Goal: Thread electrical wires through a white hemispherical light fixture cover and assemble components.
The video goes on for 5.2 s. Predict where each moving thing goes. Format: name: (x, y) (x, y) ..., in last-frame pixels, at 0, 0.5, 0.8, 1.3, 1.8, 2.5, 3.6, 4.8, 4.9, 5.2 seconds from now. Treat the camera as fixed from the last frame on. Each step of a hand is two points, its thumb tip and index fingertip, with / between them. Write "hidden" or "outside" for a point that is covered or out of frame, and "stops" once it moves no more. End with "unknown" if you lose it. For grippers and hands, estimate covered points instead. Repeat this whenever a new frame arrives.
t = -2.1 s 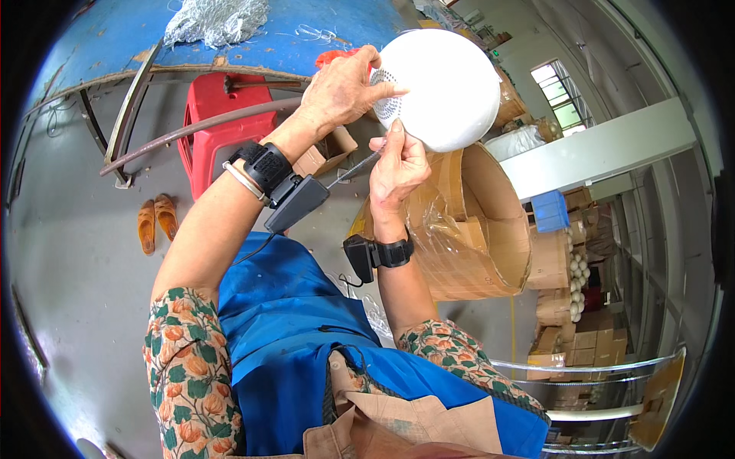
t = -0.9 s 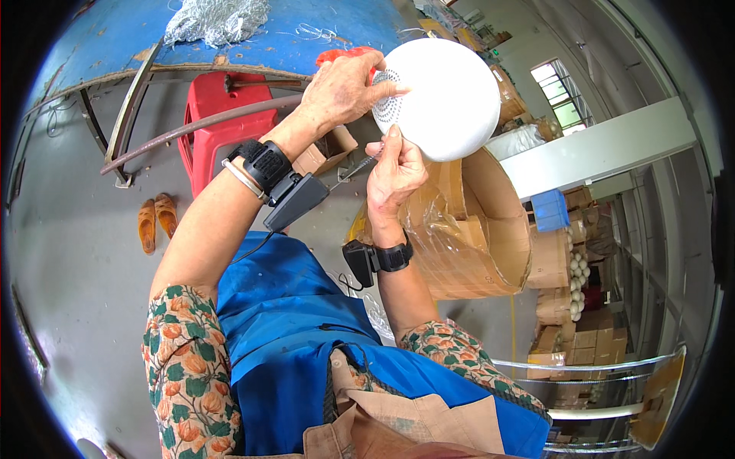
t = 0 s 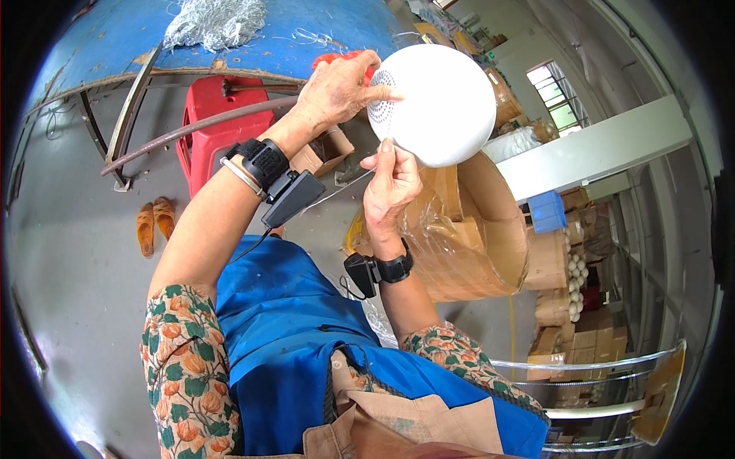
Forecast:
right hand: (387, 143)/(379, 149) (393, 141)/(383, 146) (391, 140)/(382, 145) (396, 141)/(388, 145) (408, 141)/(399, 147) (396, 142)/(387, 147) (382, 149)/(372, 156) (381, 154)/(374, 159) (381, 153)/(373, 158) (383, 149)/(375, 152)

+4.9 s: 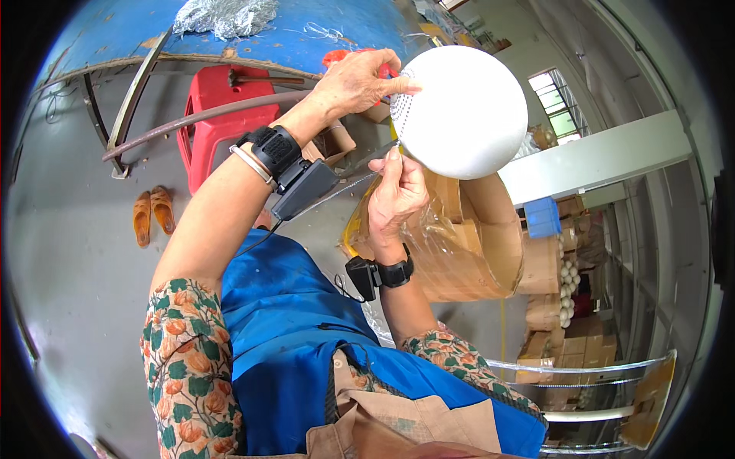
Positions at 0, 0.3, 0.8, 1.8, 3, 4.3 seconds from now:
white ball-shaped cover: (459, 111) (459, 115) (462, 114) (463, 105) (462, 102) (465, 90)
thin silver beaded strand: (370, 177) (370, 174) (373, 171) (373, 173) (379, 162) (383, 167)
left hand: (414, 91)/(396, 72) (420, 94)/(395, 81) (409, 113)/(399, 91) (411, 101)/(397, 75) (407, 95)/(396, 89) (413, 85)/(392, 72)
right hand: (394, 154)/(386, 158) (396, 150)/(387, 152) (402, 147)/(395, 144) (398, 146)/(393, 149) (405, 139)/(405, 132) (408, 140)/(404, 140)

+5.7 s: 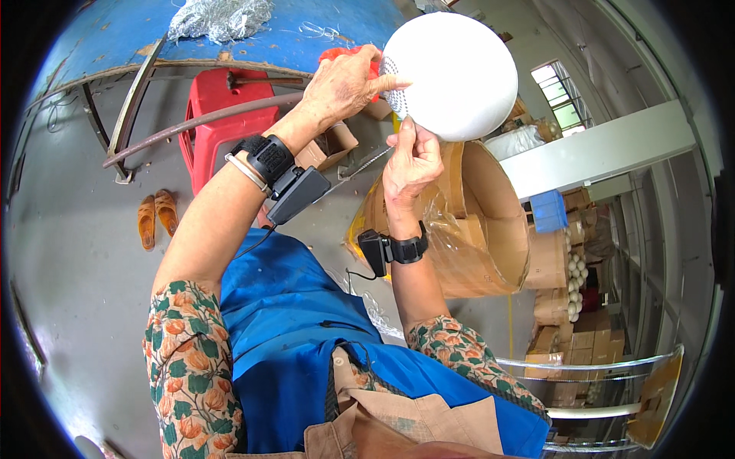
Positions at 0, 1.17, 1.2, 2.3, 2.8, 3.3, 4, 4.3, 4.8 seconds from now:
white ball-shaped cover: (449, 77) (442, 78) (441, 80) (442, 82) (437, 82) (438, 88) (439, 90) (438, 94) (439, 99)
thin silver beaded strand: (384, 153) (377, 153) (377, 153) (376, 152) (373, 155) (376, 165) (370, 164) stops
left hand: (401, 84)/(374, 58) (405, 93)/(375, 56) (406, 93)/(375, 55) (404, 82)/(377, 57) (407, 96)/(374, 60) (404, 83)/(374, 55) (411, 103)/(377, 64) (408, 93)/(377, 55) (406, 97)/(384, 67)
right hand: (409, 124)/(403, 127) (408, 118)/(399, 125) (408, 117)/(398, 124) (408, 114)/(398, 120) (403, 117)/(394, 125) (405, 129)/(395, 138) (398, 130)/(386, 138) stops

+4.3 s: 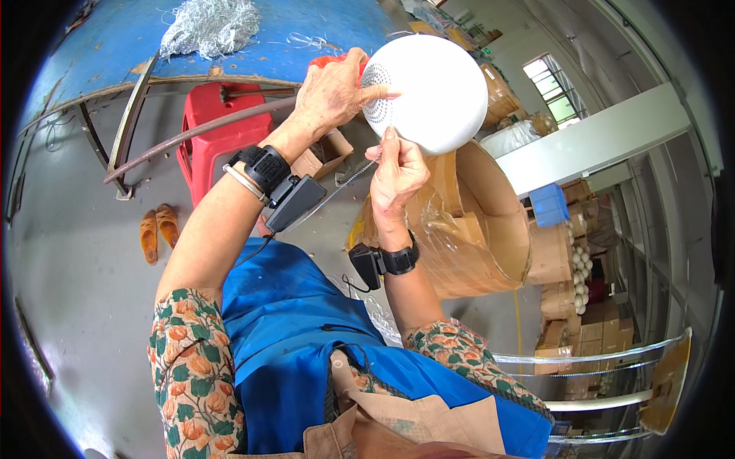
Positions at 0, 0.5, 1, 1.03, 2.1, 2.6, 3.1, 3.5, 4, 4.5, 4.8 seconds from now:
white ball-shaped cover: (425, 94) (426, 99) (427, 101) (427, 100) (429, 103) (436, 103) (439, 107) (440, 101) (444, 97) stops
thin silver beaded strand: (364, 169) (362, 165) (364, 182) (369, 180) (356, 178) (357, 174) (355, 169) (346, 184) (364, 175) (370, 177) (367, 170)
left hand: (394, 96)/(363, 60) (393, 99)/(371, 71) (388, 102)/(364, 64) (389, 101)/(364, 65) (388, 103)/(365, 65) (397, 97)/(372, 66) (396, 108)/(377, 75) (393, 101)/(372, 69) (396, 87)/(372, 69) (394, 89)/(371, 67) (394, 80)/(372, 67)
right hand: (392, 132)/(381, 143) (391, 130)/(379, 140) (389, 142)/(380, 151) (392, 142)/(384, 150) (381, 145)/(375, 148) (381, 141)/(374, 147) (382, 139)/(372, 144) (370, 152)/(364, 153) (389, 145)/(381, 150) (396, 151)/(390, 155) (391, 144)/(386, 146)

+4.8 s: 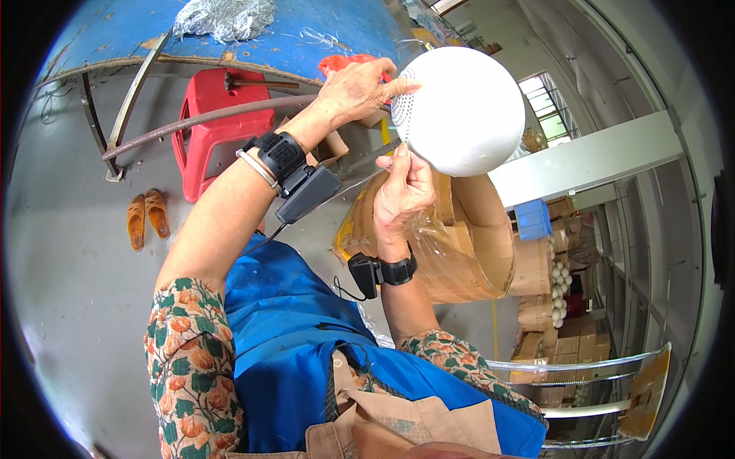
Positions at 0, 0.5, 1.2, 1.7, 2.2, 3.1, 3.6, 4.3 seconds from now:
white ball-shaped cover: (458, 110) (458, 111) (460, 102) (459, 100) (458, 97) (455, 93) (451, 94) (451, 88)
thin silver beaded strand: (377, 173) (377, 169) (385, 185) (376, 167) (375, 162) (381, 170) (376, 165) (395, 179)
left hand: (413, 89)/(389, 73) (410, 90)/(399, 82) (405, 99)/(388, 80) (410, 91)/(384, 80) (411, 86)/(388, 85) (410, 97)/(380, 75) (400, 90)/(382, 79) (404, 104)/(378, 76)
right hand: (403, 150)/(397, 151) (403, 147)/(399, 143) (407, 157)/(399, 160) (404, 143)/(396, 144) (407, 134)/(401, 129) (409, 142)/(402, 142) (407, 133)/(399, 133) (415, 142)/(409, 147)

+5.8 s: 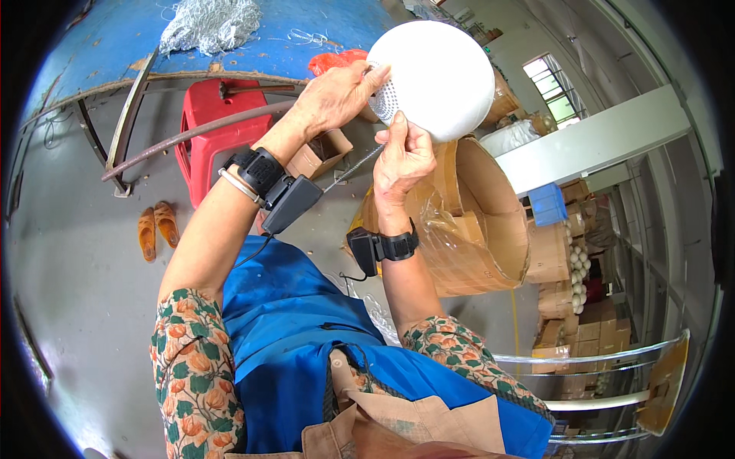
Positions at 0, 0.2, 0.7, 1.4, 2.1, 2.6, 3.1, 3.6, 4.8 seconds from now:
thin silver beaded strand: (371, 156) (372, 158) (344, 128) (382, 189) (364, 183) (362, 155) (359, 163) (386, 168) (395, 171)
left hand: (387, 85)/(365, 68) (395, 89)/(358, 71) (394, 79)/(358, 57) (395, 94)/(356, 56) (392, 87)/(359, 62) (390, 94)/(364, 58) (395, 102)/(367, 59) (388, 77)/(354, 59) (386, 76)/(355, 60)
right hand: (400, 117)/(394, 123) (401, 118)/(395, 126) (376, 136)/(374, 130) (406, 144)/(389, 150) (392, 135)/(377, 139) (385, 132)/(371, 132) (390, 132)/(378, 129) (409, 132)/(399, 131) (419, 136)/(411, 136)

